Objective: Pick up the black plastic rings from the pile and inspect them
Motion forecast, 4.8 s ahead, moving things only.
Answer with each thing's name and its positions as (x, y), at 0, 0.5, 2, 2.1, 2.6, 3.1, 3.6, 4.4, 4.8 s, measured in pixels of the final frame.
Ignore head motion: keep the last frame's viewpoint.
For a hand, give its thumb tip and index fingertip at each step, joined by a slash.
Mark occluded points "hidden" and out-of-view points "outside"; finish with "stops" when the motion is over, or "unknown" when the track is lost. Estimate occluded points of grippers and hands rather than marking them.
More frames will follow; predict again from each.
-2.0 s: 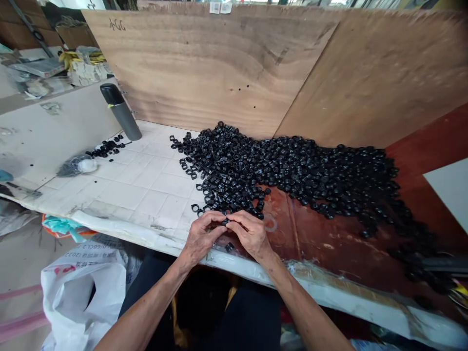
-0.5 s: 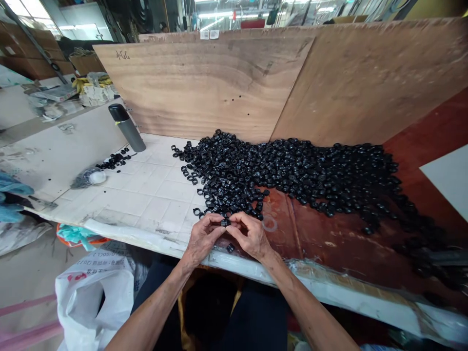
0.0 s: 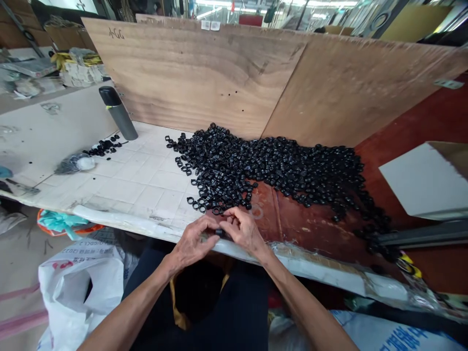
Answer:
left hand: (217, 236)/(220, 231) (203, 214)/(206, 212) (204, 215)/(205, 211) (204, 214)/(205, 210) (204, 219)/(204, 213) (206, 214)/(207, 207) stops
right hand: (222, 223)/(224, 219) (218, 223)/(217, 222) (211, 213)/(205, 212) (212, 213)/(203, 207) (210, 213)/(205, 214) (212, 211)/(210, 213) (213, 212)/(212, 209) (214, 210)/(212, 203) (214, 215)/(211, 213)

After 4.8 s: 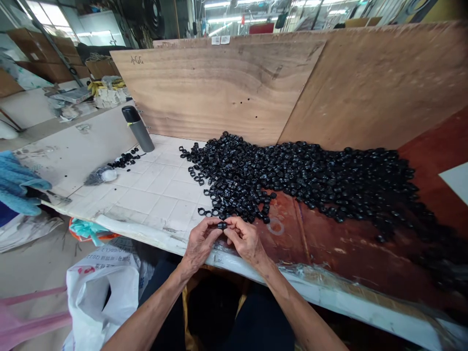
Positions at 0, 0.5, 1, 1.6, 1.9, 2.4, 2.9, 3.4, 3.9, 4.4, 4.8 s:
black plastic ring: (222, 225) (222, 226) (221, 225) (222, 225) (222, 227) (222, 230) (228, 246) hidden hidden hidden hidden
left hand: (220, 230)/(221, 223) (220, 229)/(220, 222) (220, 228)/(220, 222) (220, 229)/(220, 223) (221, 230)/(221, 225) (223, 235)/(224, 228) (227, 248)/(230, 245) (231, 231)/(229, 221) (229, 232)/(230, 227) stops
right hand: (227, 229)/(224, 227) (225, 228)/(224, 232) (226, 230)/(224, 226) (227, 229)/(225, 230) (227, 229)/(223, 228) (226, 227)/(225, 232) (236, 222)/(239, 232) (242, 229)/(235, 220) (246, 224)/(243, 220) (239, 228)/(243, 226) (234, 229)/(234, 224)

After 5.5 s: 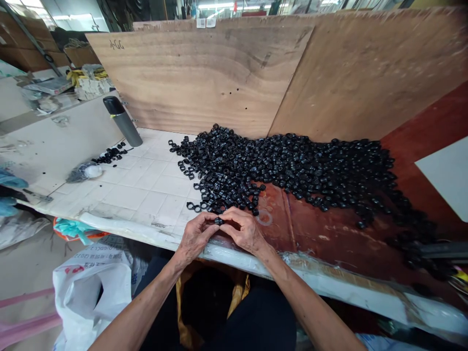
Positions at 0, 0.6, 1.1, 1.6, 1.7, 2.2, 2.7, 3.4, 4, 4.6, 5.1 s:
black plastic ring: hidden hidden hidden hidden hidden hidden hidden hidden hidden (253, 209) (225, 219)
left hand: (218, 226)/(218, 219) (218, 227)/(221, 222) (217, 224)/(217, 218) (215, 223)/(215, 217) (216, 223)/(215, 217) (216, 223)/(216, 218) (216, 227)/(217, 223) (217, 231)/(222, 225) (217, 227)/(218, 221) (224, 241)/(223, 242) (220, 224)/(223, 225)
right hand: (222, 224)/(218, 222) (224, 219)/(220, 210) (219, 226)/(227, 234) (221, 225)/(227, 236) (220, 226)/(225, 232) (223, 222)/(222, 223) (221, 223)/(222, 228) (221, 222)/(224, 234) (222, 226)/(220, 226) (252, 213)/(251, 208) (229, 217)/(230, 215)

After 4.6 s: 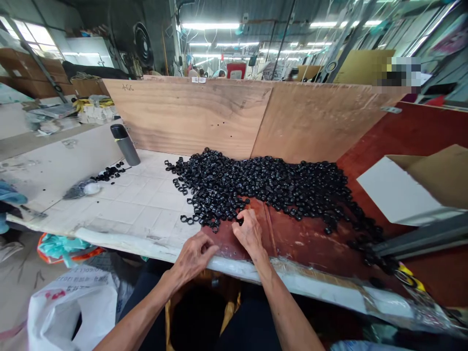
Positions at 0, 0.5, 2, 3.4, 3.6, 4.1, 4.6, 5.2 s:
black plastic ring: (240, 220) (216, 230) (214, 229) (212, 229) stops
left hand: (215, 249)/(214, 250) (211, 235)/(214, 236) (213, 235)/(212, 228) stops
right hand: (239, 223)/(238, 219) (219, 227)/(220, 225) (216, 228)/(216, 235) (215, 230)/(213, 229) (214, 230)/(215, 234) (215, 230)/(210, 232) (213, 226)/(212, 236) (213, 228)/(208, 233)

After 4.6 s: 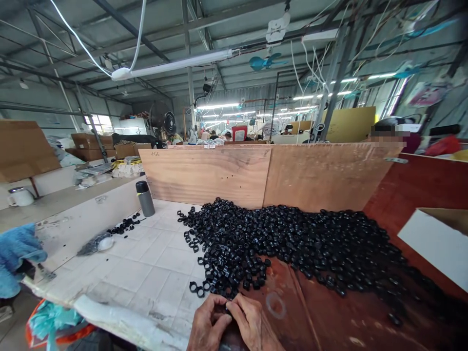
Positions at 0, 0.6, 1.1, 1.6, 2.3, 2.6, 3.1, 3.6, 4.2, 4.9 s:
black plastic ring: (227, 309) (226, 304) (226, 302) (228, 297) (238, 333) outside outside outside hidden hidden
left hand: (231, 315)/(230, 308) (230, 310)/(226, 305) (228, 306)/(222, 299) (230, 311)/(225, 301) (235, 340)/(239, 329) (236, 321)/(233, 327) (218, 305)/(219, 289) (223, 306)/(226, 298) (226, 314)/(227, 303) (230, 314)/(228, 301)
right hand: (231, 300)/(231, 318) (231, 305)/(225, 312) (230, 303)/(234, 320) (232, 306)/(232, 309) (238, 299)/(246, 316) (252, 304)/(247, 291) (238, 308)/(231, 301) (242, 301)/(240, 294) (244, 297)/(240, 294) (237, 307)/(235, 299)

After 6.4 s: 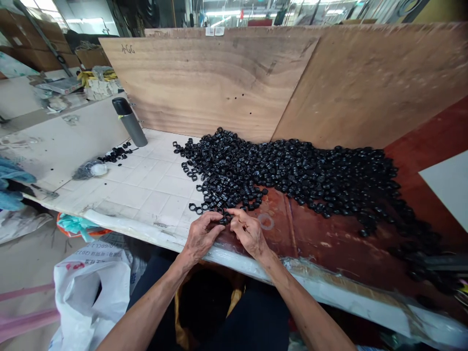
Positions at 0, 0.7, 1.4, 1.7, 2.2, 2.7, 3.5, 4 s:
left hand: (222, 226)/(223, 219) (222, 230)/(226, 223) (219, 230)/(227, 224) (219, 229)/(222, 225) (220, 232)/(221, 226) (220, 249)/(219, 246) (224, 224)/(222, 216) (224, 223)/(227, 217)
right hand: (231, 220)/(229, 227) (229, 218)/(231, 230) (226, 224)/(225, 230) (224, 226)/(222, 228) (226, 228)/(222, 229) (238, 216)/(239, 217) (231, 220)/(226, 217) (231, 221)/(229, 217)

